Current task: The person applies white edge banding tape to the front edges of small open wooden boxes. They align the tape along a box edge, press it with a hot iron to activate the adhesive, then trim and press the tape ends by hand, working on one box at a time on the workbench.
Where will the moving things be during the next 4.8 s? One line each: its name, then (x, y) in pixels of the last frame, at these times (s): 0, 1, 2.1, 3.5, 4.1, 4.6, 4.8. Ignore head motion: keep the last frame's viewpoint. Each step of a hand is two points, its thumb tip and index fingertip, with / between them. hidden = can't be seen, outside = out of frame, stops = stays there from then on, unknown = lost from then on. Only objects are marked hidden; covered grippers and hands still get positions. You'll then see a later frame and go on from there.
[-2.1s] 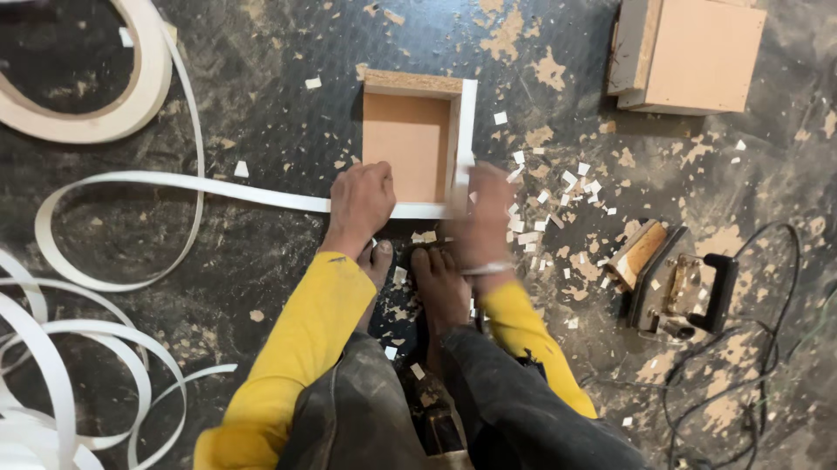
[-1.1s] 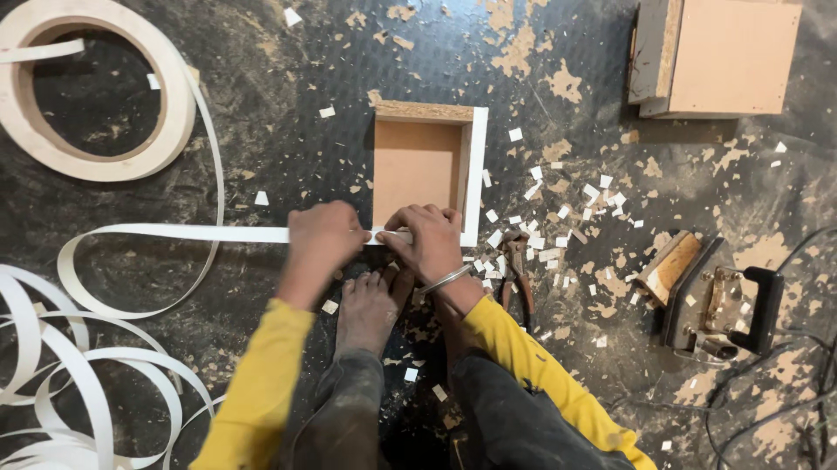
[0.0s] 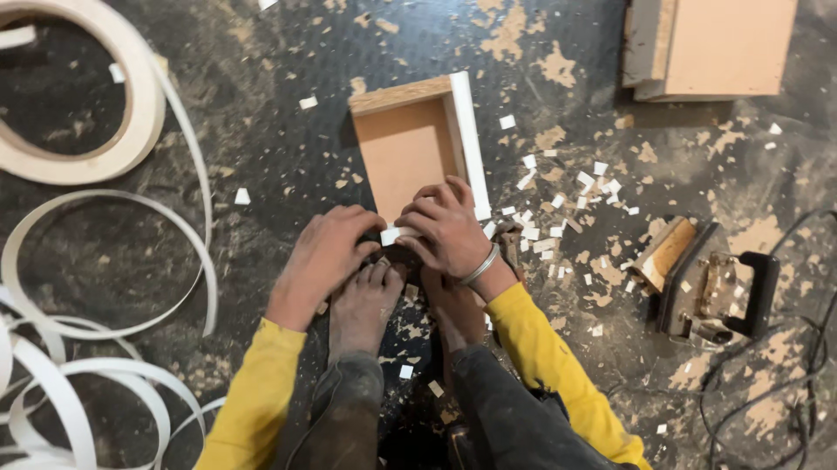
small open wooden box: (418, 157) (427, 205) (436, 197) (433, 196) stops
clothes iron with black handle: (714, 287) (634, 294) (505, 202) (499, 246) (625, 316) (717, 292) (717, 292)
left hand: (373, 243)/(376, 223) (379, 197)/(356, 154) (396, 187)/(367, 149) (394, 187)/(365, 148) (388, 192)/(362, 155) stops
right hand: (402, 245)/(405, 230) (425, 302)/(414, 283) (522, 160)/(553, 151) (516, 226)/(543, 226) (409, 326)/(403, 310) (402, 310)/(395, 287) (468, 130)/(530, 92)

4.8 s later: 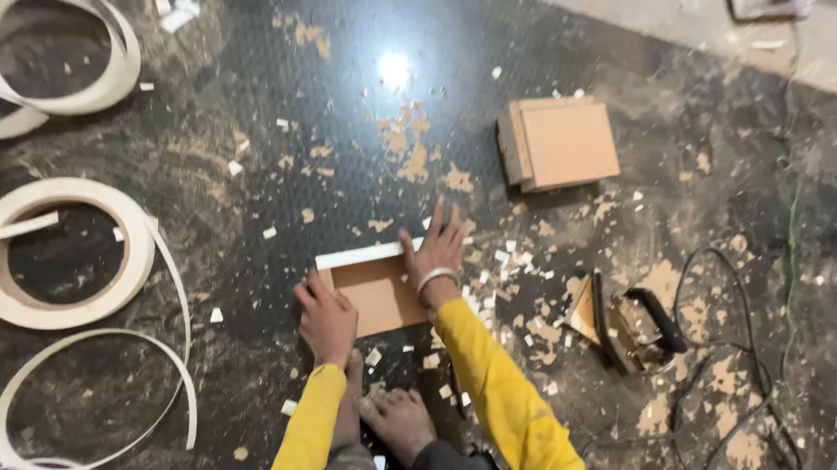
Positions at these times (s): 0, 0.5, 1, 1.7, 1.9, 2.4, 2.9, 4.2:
small open wooden box: (375, 290) (378, 286) (381, 284) (375, 277) (375, 273) (375, 254) (393, 287) (386, 284)
left hand: (339, 294)/(312, 268) (338, 290)/(314, 263) (341, 287)/(317, 261) (335, 290)/(306, 267) (358, 309)/(311, 305) (397, 212)/(400, 188) (383, 237)/(383, 218) (386, 237)/(380, 218)
right hand: (399, 231)/(439, 196) (406, 289)/(442, 255) (414, 298)/(439, 268) (446, 303)/(443, 303) (446, 278)/(445, 281) (425, 214)/(429, 218) (413, 254)/(419, 228) (418, 213)/(417, 218)

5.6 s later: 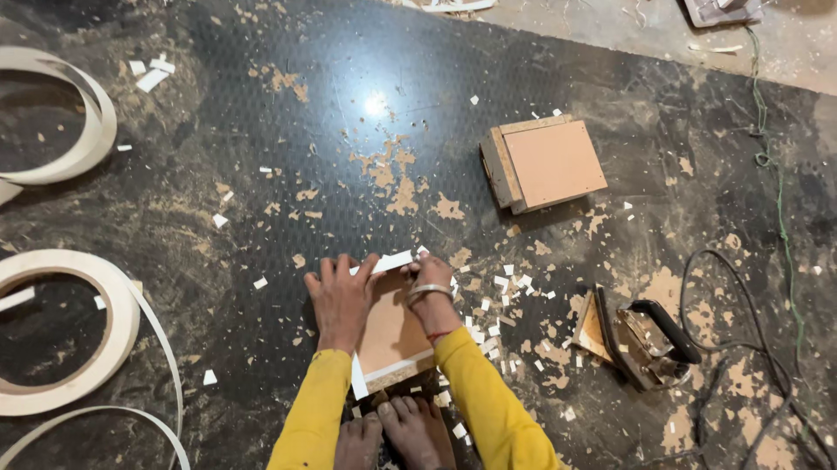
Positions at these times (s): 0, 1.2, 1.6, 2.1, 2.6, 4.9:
small open wooden box: (388, 324) (381, 280) (359, 276) (353, 272) (351, 274) (290, 289)
white edge banding strip: (98, 409) (98, 409) (114, 385) (161, 386) (192, 355) hidden
black power cord with connector: (739, 355) (739, 355) (739, 355) (739, 355) (739, 355) (737, 420)
left hand: (380, 275)/(375, 257) outside/(237, 423) (191, 460)/(218, 427) (354, 337)/(347, 326) (383, 337)/(376, 327) (288, 301)/(285, 295)
right hand: (422, 241)/(416, 243) (408, 339)/(403, 321) (392, 339)/(398, 311) (405, 321)/(403, 299) (403, 329)/(400, 315) outside

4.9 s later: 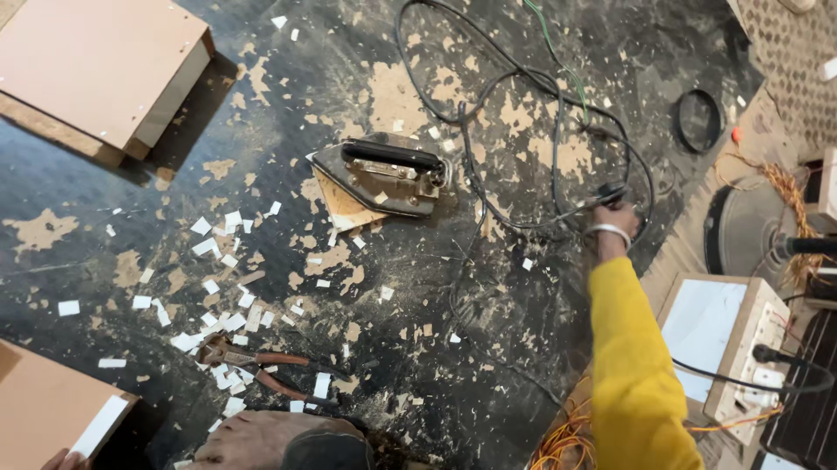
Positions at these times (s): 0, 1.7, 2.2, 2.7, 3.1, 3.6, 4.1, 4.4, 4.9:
small open wooden box: (46, 411) hidden hidden hidden (60, 386) (7, 402) (2, 407) (7, 409) outside
clothes iron with black handle: (383, 174) (383, 174) (383, 174) (383, 174) (383, 174) (383, 174) (383, 174) (383, 174) (331, 216)
black power cord with connector: (536, 137) (556, 134) (556, 129) (558, 128) (416, 149) stops
right hand: (586, 190)/(610, 197) (500, 211)/(505, 193) (451, 165)/(471, 149) (441, 178)/(463, 147) (442, 210)/(450, 195) (182, 371)/(140, 358) (165, 383)/(141, 383) (221, 406)/(191, 399) (306, 222)/(288, 192)

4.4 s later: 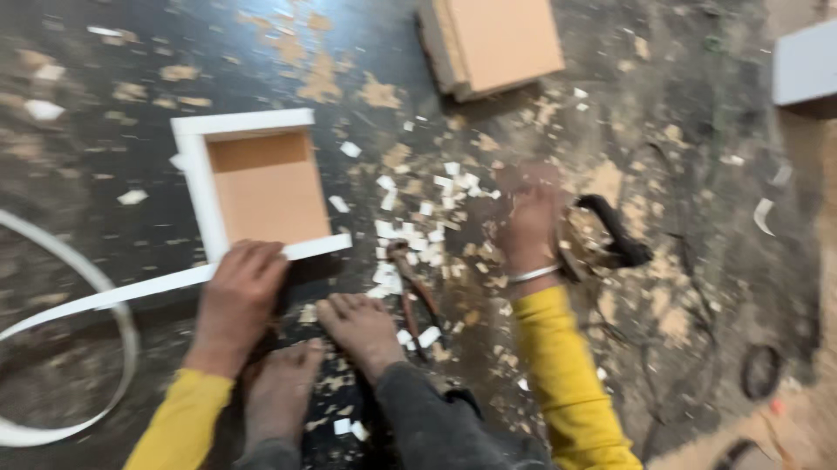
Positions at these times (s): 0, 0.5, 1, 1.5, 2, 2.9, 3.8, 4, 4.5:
clothes iron with black handle: (595, 238) (520, 239) (386, 245) (355, 249) (296, 256) (341, 250) (336, 251) (336, 253) (296, 261)
white edge banding strip: (72, 308) (26, 317) (24, 321) (2, 328) outside (18, 319) outside outside outside
left hand: (274, 277)/(282, 259) (280, 273)/(286, 258) (289, 266)/(287, 260) (236, 278)/(241, 267) (210, 279)/(202, 274) (237, 275)/(227, 267) (244, 270)/(236, 269) (219, 261)/(215, 259) (135, 292)/(135, 289)
right hand: (345, 304)/(331, 282) (502, 230)/(505, 202) (373, 249)/(393, 222) (341, 254)/(364, 228) (280, 271)/(309, 240) (316, 257)/(335, 226) (322, 265)/(346, 230) (321, 265)/(345, 230) (272, 292)/(296, 258)

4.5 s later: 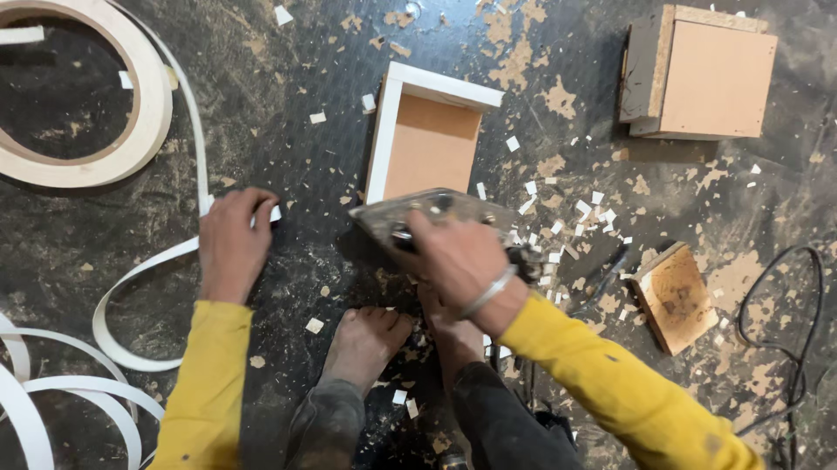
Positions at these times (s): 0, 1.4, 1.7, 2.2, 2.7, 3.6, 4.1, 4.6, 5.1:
small open wooden box: (426, 148) (426, 148) (426, 148) (410, 159) (412, 157) (407, 152) (425, 145) (420, 164) (425, 167)
clothes iron with black handle: (425, 232) (414, 225) (502, 240) (705, 354) outside (732, 317) stops
white edge banding strip: (137, 270) (139, 269) (163, 197) stops
left hand: (275, 204)/(274, 201) (260, 214)/(261, 209) (361, 190)/(355, 172) (439, 235)/(431, 191) (432, 234)/(424, 193) (419, 214)/(409, 208) (428, 204)/(430, 164) (428, 212)/(412, 171) (419, 212)/(408, 169)
right hand: (397, 253)/(427, 230) (382, 245)/(398, 223) (509, 233)/(529, 216) (660, 304)/(673, 293) (427, 321)/(419, 301) (431, 290)/(428, 261) (421, 241)/(437, 171) (434, 246)/(449, 181) (418, 238)/(439, 182)

